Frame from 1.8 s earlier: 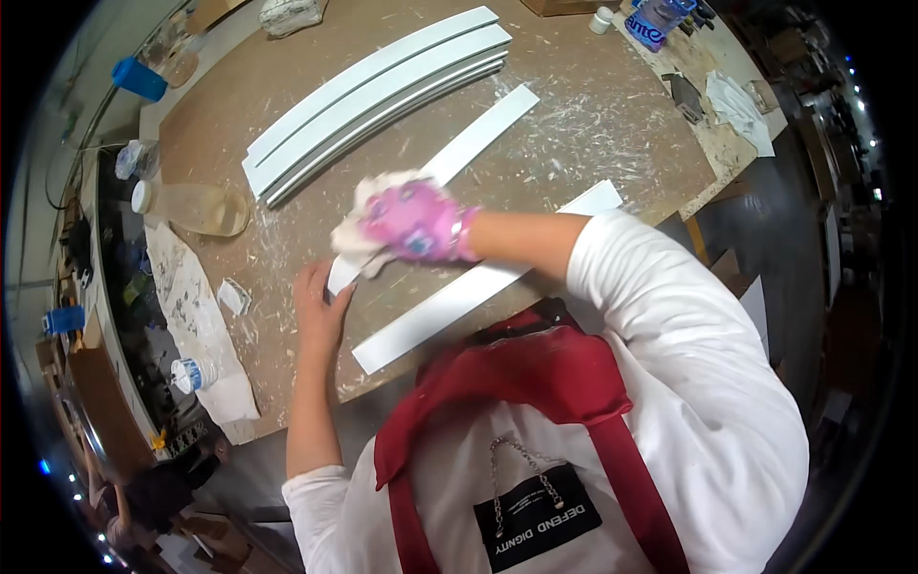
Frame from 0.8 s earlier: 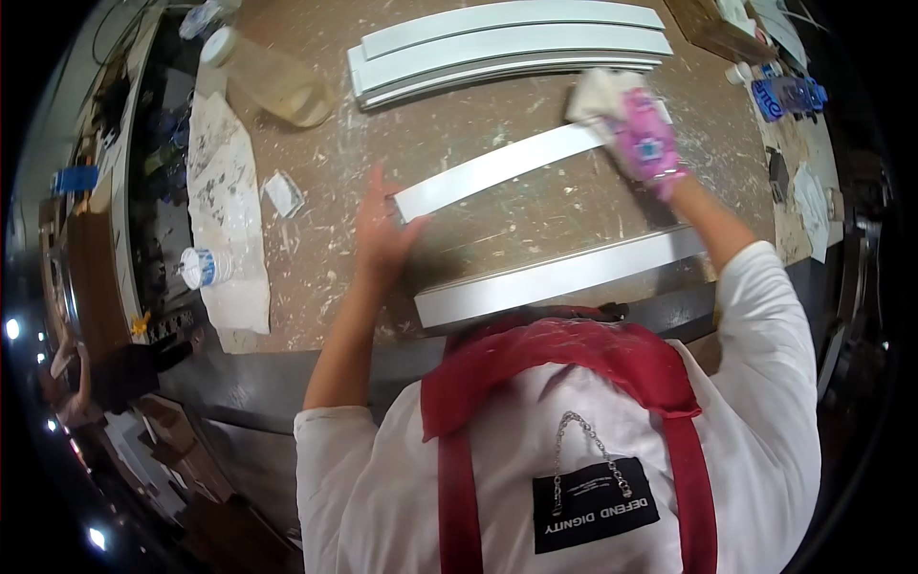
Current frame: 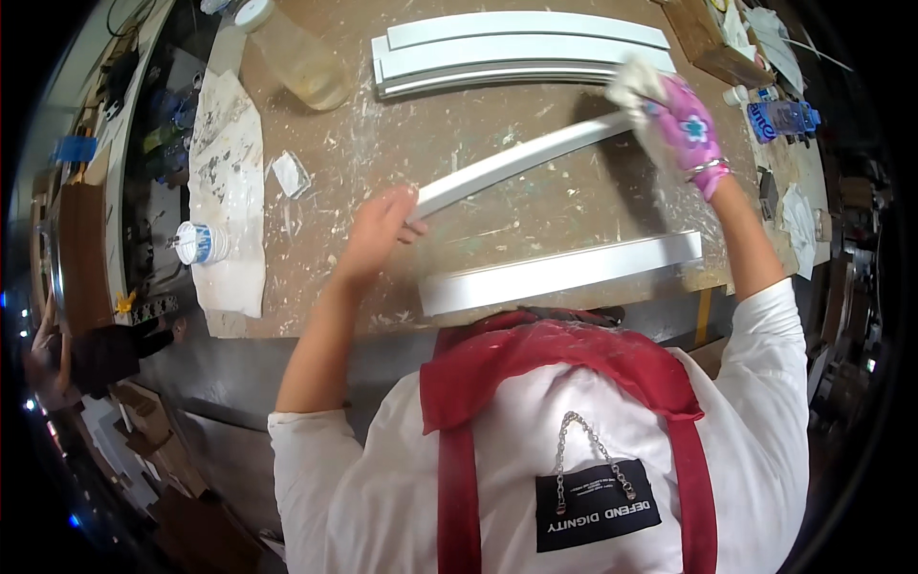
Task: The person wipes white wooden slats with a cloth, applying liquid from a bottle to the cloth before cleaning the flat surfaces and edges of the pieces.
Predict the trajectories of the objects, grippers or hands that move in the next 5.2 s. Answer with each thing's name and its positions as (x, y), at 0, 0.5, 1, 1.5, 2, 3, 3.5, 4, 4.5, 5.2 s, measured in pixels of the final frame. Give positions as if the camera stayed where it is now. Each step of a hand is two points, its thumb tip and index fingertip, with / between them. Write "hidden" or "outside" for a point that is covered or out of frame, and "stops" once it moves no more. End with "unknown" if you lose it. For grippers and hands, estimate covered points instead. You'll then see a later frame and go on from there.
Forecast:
off-white cloth: (641, 100) (639, 108) (690, 145) (689, 135) (689, 133) (692, 134) (702, 113) (669, 101) (697, 167) (689, 164)
white wooden slat: (528, 154) (516, 170) (513, 157) (558, 150) (551, 162) (527, 41) (529, 54) (524, 47) (560, 132) (575, 124)
stack of white wooden slats: (519, 59) (519, 59) (519, 59) (519, 59) (519, 59) (519, 59) (519, 59) (519, 59) (545, 144) (541, 140)
left hand: (413, 195)/(420, 190) (401, 210)/(420, 227) (389, 210)/(384, 195) (455, 222)/(479, 186) (504, 224)/(505, 179) (488, 68)/(484, 30) (347, 80)/(361, 86) (391, 60)/(385, 67) (416, 146)/(415, 150) (378, 62)/(370, 76)
right hand: (637, 109)/(632, 97) (639, 118)/(649, 107) (695, 151)/(701, 130) (687, 144)/(692, 129) (692, 145)/(694, 132) (687, 142)/(696, 130) (714, 105)/(693, 96) (680, 86)/(664, 79) (714, 158)/(693, 140) (705, 157)/(687, 136)

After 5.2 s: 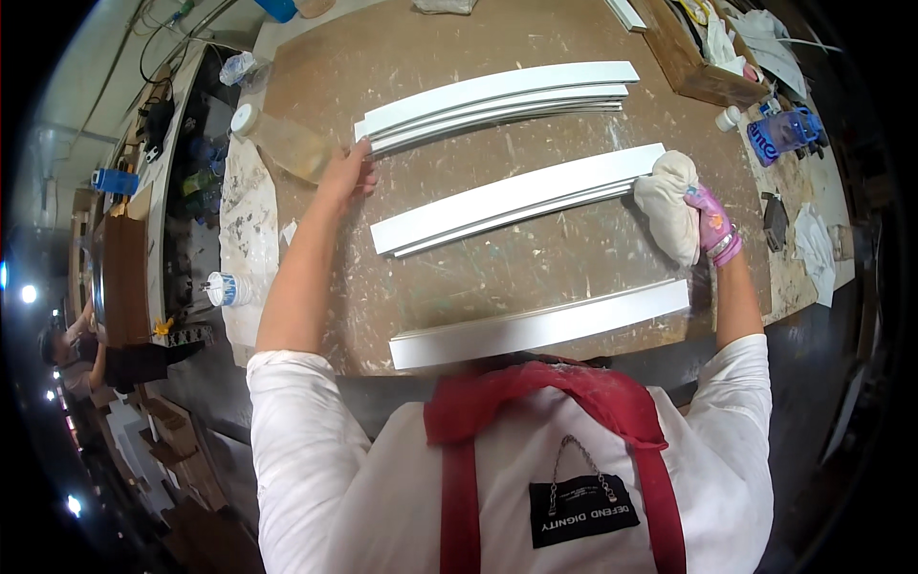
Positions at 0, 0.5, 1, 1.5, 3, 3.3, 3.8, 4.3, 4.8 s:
off-white cloth: (668, 205) (539, 133) (705, 145) (713, 190) (713, 208) (713, 208) (713, 208) (713, 182) (555, 150)
white wooden slat: (519, 191) (519, 191) (519, 191) (544, 177) (535, 275) (513, 319) (547, 319) (545, 328) (545, 328)
left hand: (365, 142)/(364, 152) (415, 253)/(403, 219) (411, 255)/(401, 219) (469, 228)/(465, 186) (417, 319)/(424, 305) (385, 358)/(388, 328) (412, 369)/(412, 324) (413, 252)/(392, 205) (411, 250)/(399, 219)
right hand: (685, 195)/(668, 176) (569, 160)/(556, 146) (700, 158)/(700, 145) (723, 183)/(724, 167) (594, 289)/(598, 238) (579, 336)/(587, 292) (589, 330)/(594, 281) (709, 199)/(724, 176) (574, 165)/(565, 148)

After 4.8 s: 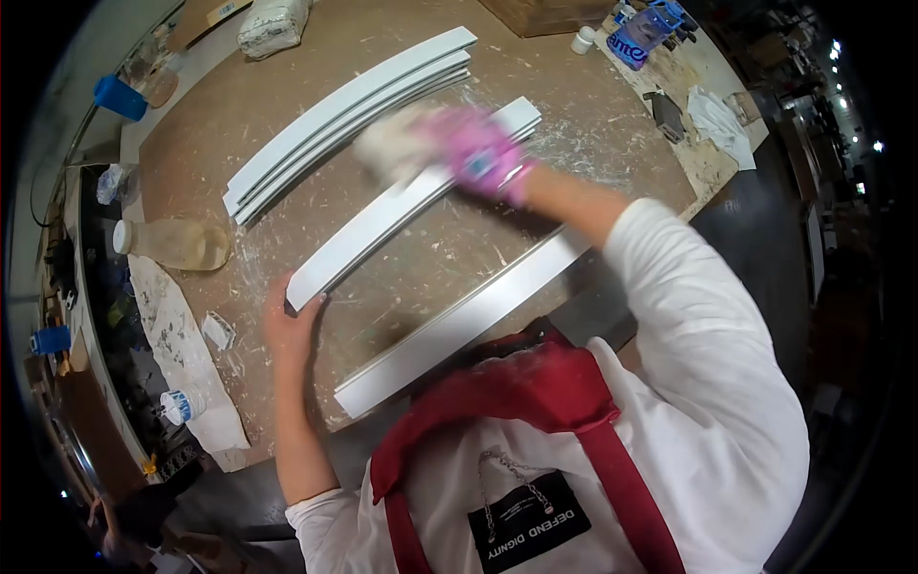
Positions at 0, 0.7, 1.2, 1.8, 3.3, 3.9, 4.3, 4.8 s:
off-white cloth: (402, 143) (515, 92) (515, 92) (548, 106) (307, 189) (175, 274) (268, 226) (296, 206)
clear plastic bottle with white cap: (175, 243) (175, 243) (175, 243) (175, 243) (175, 243) (175, 243) (175, 243) (253, 209)
stack of white wooden slats: (402, 202) (391, 207) (372, 207) (385, 211) (250, 319) stops
left hand: (318, 296)/(296, 272) (312, 291)/(285, 267) (287, 295)/(254, 270) (262, 275)/(292, 293) (327, 182)/(311, 157) (158, 236)/(157, 210) (167, 257)/(138, 262) (240, 233)/(221, 186)
right hand: (435, 148)/(420, 136) (563, 93)/(562, 54) (493, 146)/(463, 106) (544, 76)/(544, 52) (365, 127)/(349, 116) (276, 236)/(251, 192) (354, 126)/(324, 127) (361, 141)/(337, 150)

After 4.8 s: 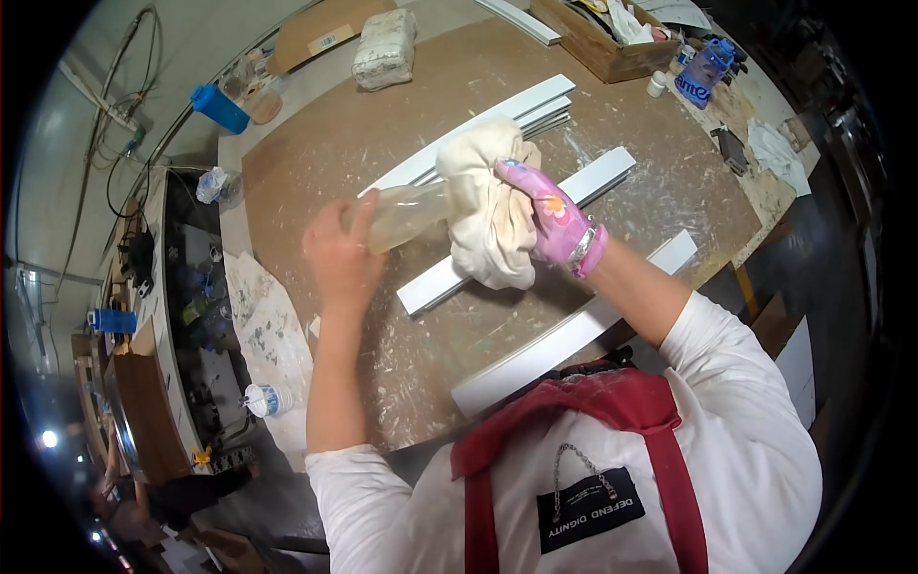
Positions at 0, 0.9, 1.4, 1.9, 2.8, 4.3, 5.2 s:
off-white cloth: (488, 201) (481, 237) (577, 158) (521, 200) (688, 125) (691, 148) (693, 170)
clear plastic bottle with white cap: (393, 218) (366, 228) (279, 251) stops
stack of white wooden slats: (442, 278) (442, 278) (442, 278) (479, 251) (513, 223) stops
white wooden slat: hidden hidden (492, 237) (486, 243) (512, 199) (562, 209) (582, 327)
left hand: (372, 241)/(361, 194) (351, 252)/(344, 212) (305, 267)/(267, 265) (435, 298)/(414, 276) (387, 272)/(399, 277) (538, 223)/(538, 240) (465, 420)/(454, 379)
right hand: (501, 167)/(475, 174) (521, 173)/(491, 182) (613, 141)/(597, 126) (525, 215)/(508, 207) (702, 99)/(698, 79) (684, 143)/(690, 112) (649, 295)/(628, 244)

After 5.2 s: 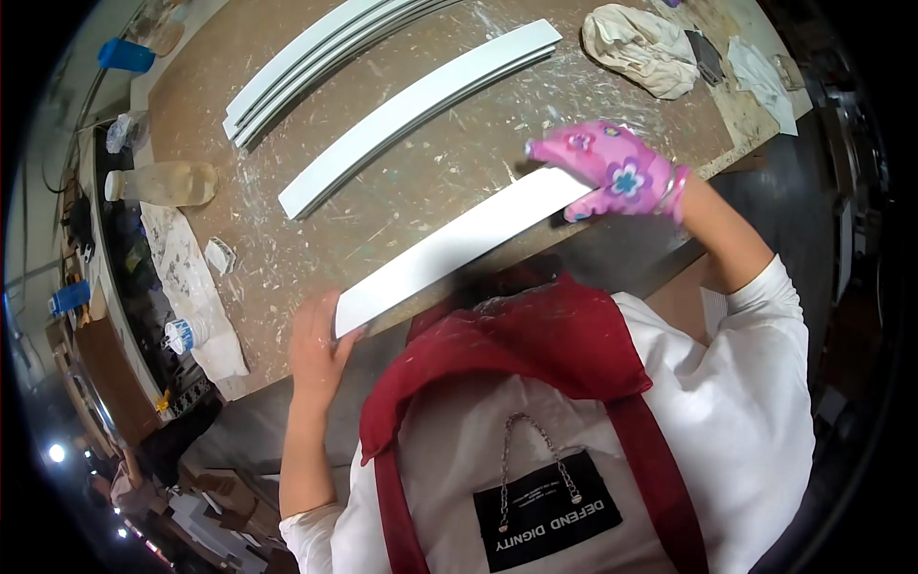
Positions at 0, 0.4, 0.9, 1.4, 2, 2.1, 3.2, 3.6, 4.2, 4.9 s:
off-white cloth: (640, 50) (630, 43) (429, 252) (445, 267) (518, 201) (622, 132) (360, 332) (712, 37) (228, 200) (282, 167)
white wooden slat: (476, 232) (487, 223) (544, 191) (521, 191) (446, 245) (478, 224) (457, 234) (445, 249) stops
left hand: (353, 338)/(333, 293) (387, 317)/(359, 247) (413, 293)/(399, 264) (421, 281)/(397, 257) (416, 281)/(393, 260) (421, 283)/(396, 247) (393, 302)/(374, 283) (382, 292)/(371, 239) (182, 174)/(213, 140) (187, 169)/(157, 173)
right hand: (568, 200)/(541, 133) (620, 53)/(624, 26) (471, 271)/(458, 252) (492, 266)/(472, 256) (509, 231)/(483, 217) (622, 146)/(612, 129) (418, 305)/(385, 299) (702, 44)/(695, 27) (342, 114)/(353, 30) (329, 129)/(296, 152)

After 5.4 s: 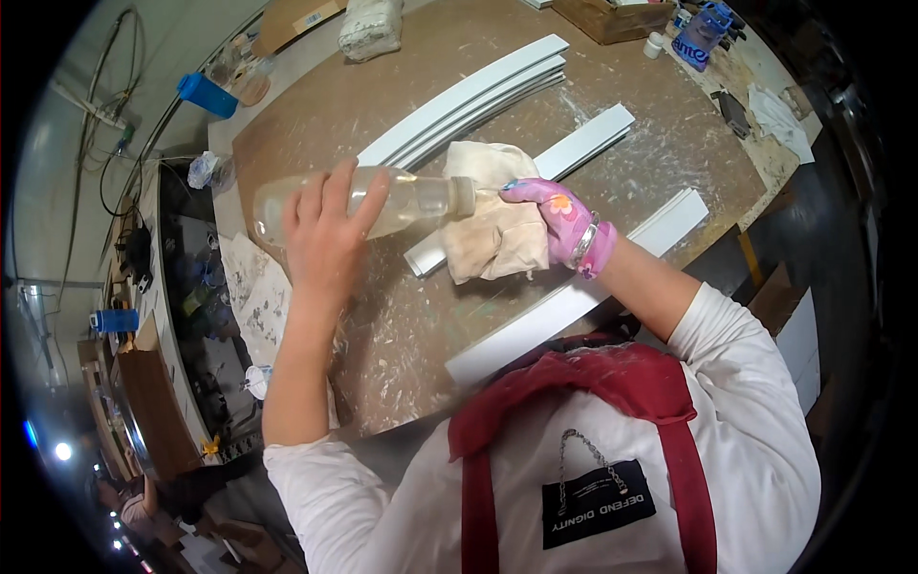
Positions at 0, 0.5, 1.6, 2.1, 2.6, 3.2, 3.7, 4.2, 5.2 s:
off-white cloth: (492, 215) (485, 230) (548, 305) (651, 259) (701, 190) (415, 243) (433, 233) (677, 112) (534, 130)
clear plastic bottle with white cap: (367, 205) (362, 222) (279, 224) stops
white wooden slat: (577, 297) (577, 297) (509, 333) (575, 281) (578, 273) (579, 309) stops
white wooden slat: (546, 161) (546, 161) (546, 161) (546, 161) (546, 161) (546, 161) (546, 161) (546, 161) (584, 125)
left hand: (347, 215)/(376, 172) (337, 233)/(357, 194) (486, 373)/(466, 338) (485, 368)/(465, 337) (483, 368)/(465, 337) (438, 268)/(415, 247) (430, 277)/(408, 255) (440, 264)/(415, 225) (487, 197)/(511, 208)
right hand: (506, 190)/(470, 192) (492, 200)/(461, 209) (558, 326)/(544, 315) (647, 283)/(627, 264) (702, 212)/(694, 183) (458, 231)/(433, 222) (467, 246)/(445, 237) (679, 97)/(673, 76) (568, 146)/(547, 121)

